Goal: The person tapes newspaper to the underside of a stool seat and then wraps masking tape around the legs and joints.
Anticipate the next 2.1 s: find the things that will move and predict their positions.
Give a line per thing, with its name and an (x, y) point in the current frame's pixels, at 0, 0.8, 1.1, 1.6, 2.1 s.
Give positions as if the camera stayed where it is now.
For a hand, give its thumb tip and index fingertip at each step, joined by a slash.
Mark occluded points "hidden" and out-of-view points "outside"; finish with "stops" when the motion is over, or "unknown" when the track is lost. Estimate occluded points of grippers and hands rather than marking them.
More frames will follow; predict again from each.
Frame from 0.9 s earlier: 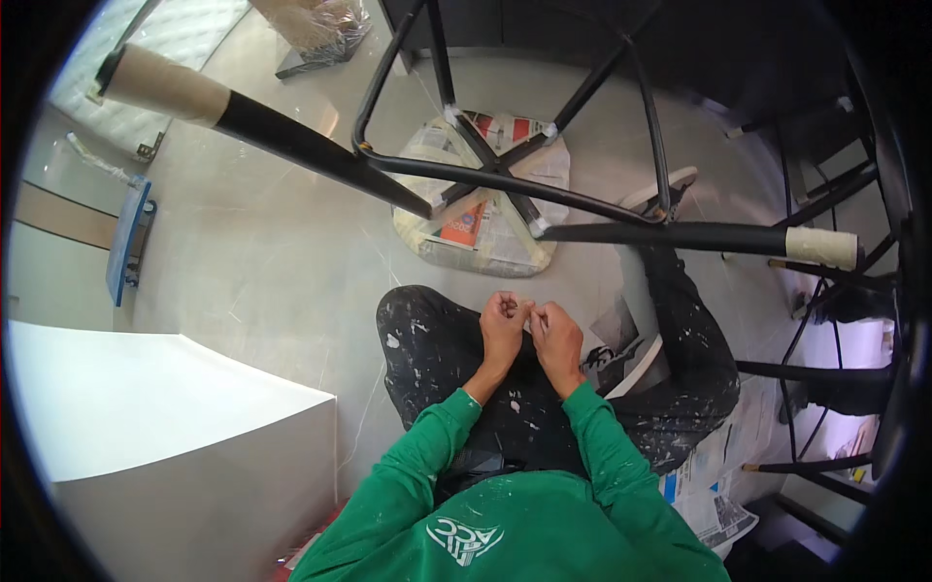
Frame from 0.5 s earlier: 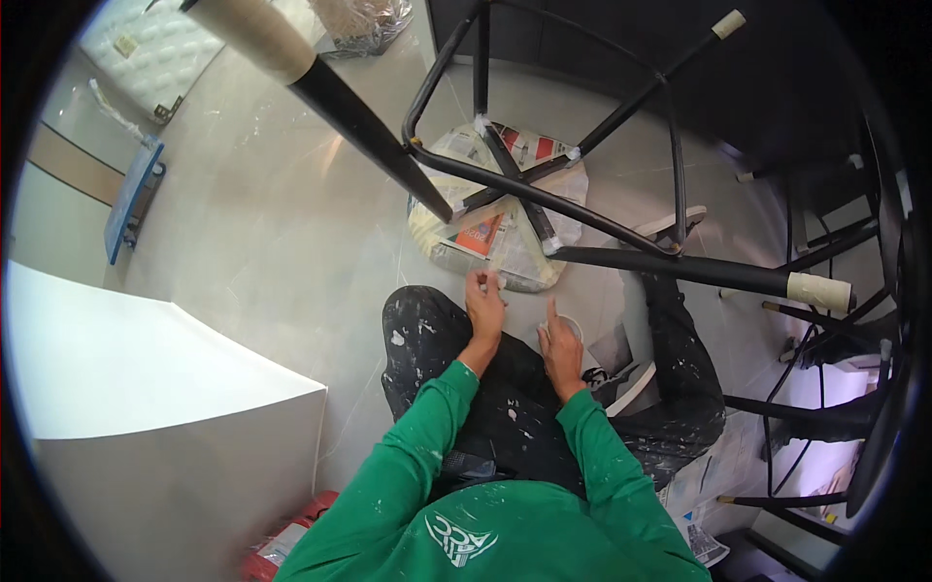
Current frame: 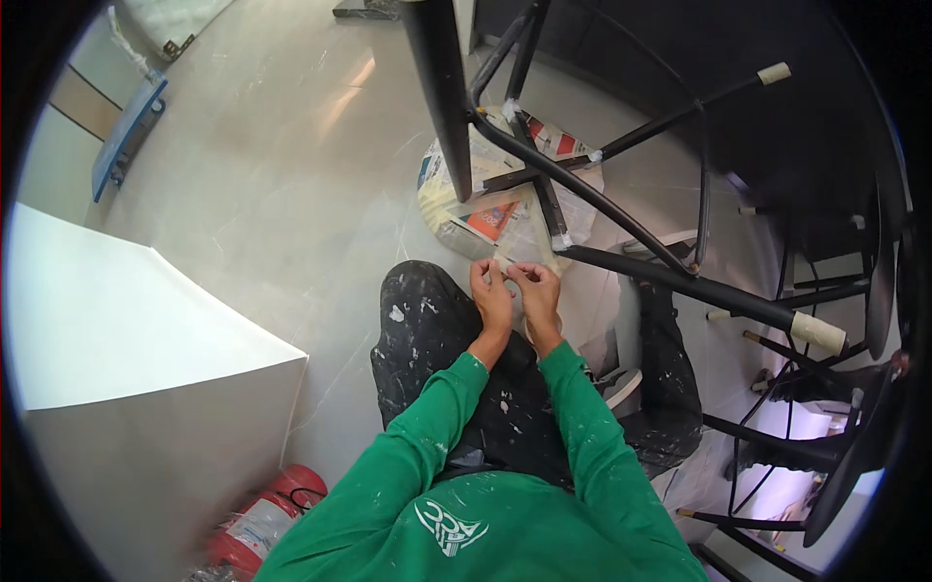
masking tape roll: (554, 327) (535, 321) stops
strip of masking tape: (504, 265) (495, 250) (491, 246) (498, 245) (483, 237)
left hand: (495, 261)/(495, 262) (487, 250)/(484, 254) (485, 249)/(483, 254) (481, 245)/(473, 256) (474, 246)/(462, 250)
right hand: (510, 268)/(514, 267) (497, 244)/(503, 240) (495, 240)/(500, 235) (495, 236)/(505, 220) (505, 226)/(510, 223)

